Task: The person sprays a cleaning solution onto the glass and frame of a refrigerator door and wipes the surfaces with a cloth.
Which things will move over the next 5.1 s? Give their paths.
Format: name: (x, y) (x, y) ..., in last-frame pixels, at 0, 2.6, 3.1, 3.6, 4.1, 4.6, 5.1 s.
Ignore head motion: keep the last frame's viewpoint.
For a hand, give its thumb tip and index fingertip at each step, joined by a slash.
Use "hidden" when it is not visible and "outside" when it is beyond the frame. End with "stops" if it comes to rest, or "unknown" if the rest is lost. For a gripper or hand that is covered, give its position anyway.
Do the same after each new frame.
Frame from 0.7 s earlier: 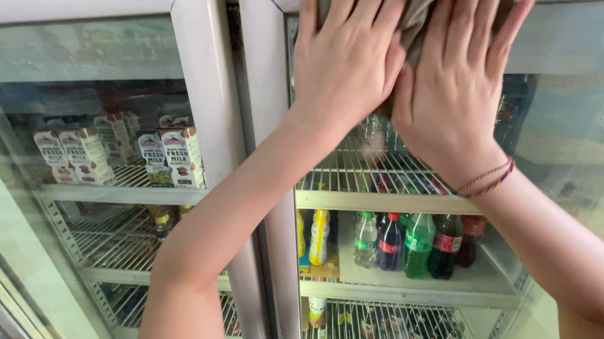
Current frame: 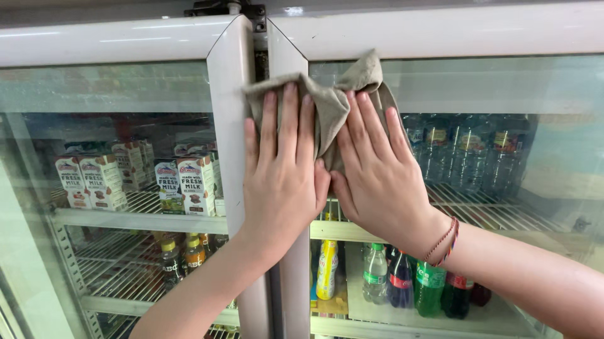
grey cleaning cloth: (330, 111) hidden outside (597, 165) (473, 246) (413, 251) (358, 223)
right hand: (336, 167)/(346, 107) outside outside (603, 196)/outside (475, 285)/(492, 248) (405, 296)/(414, 263) (368, 268)/(373, 241)

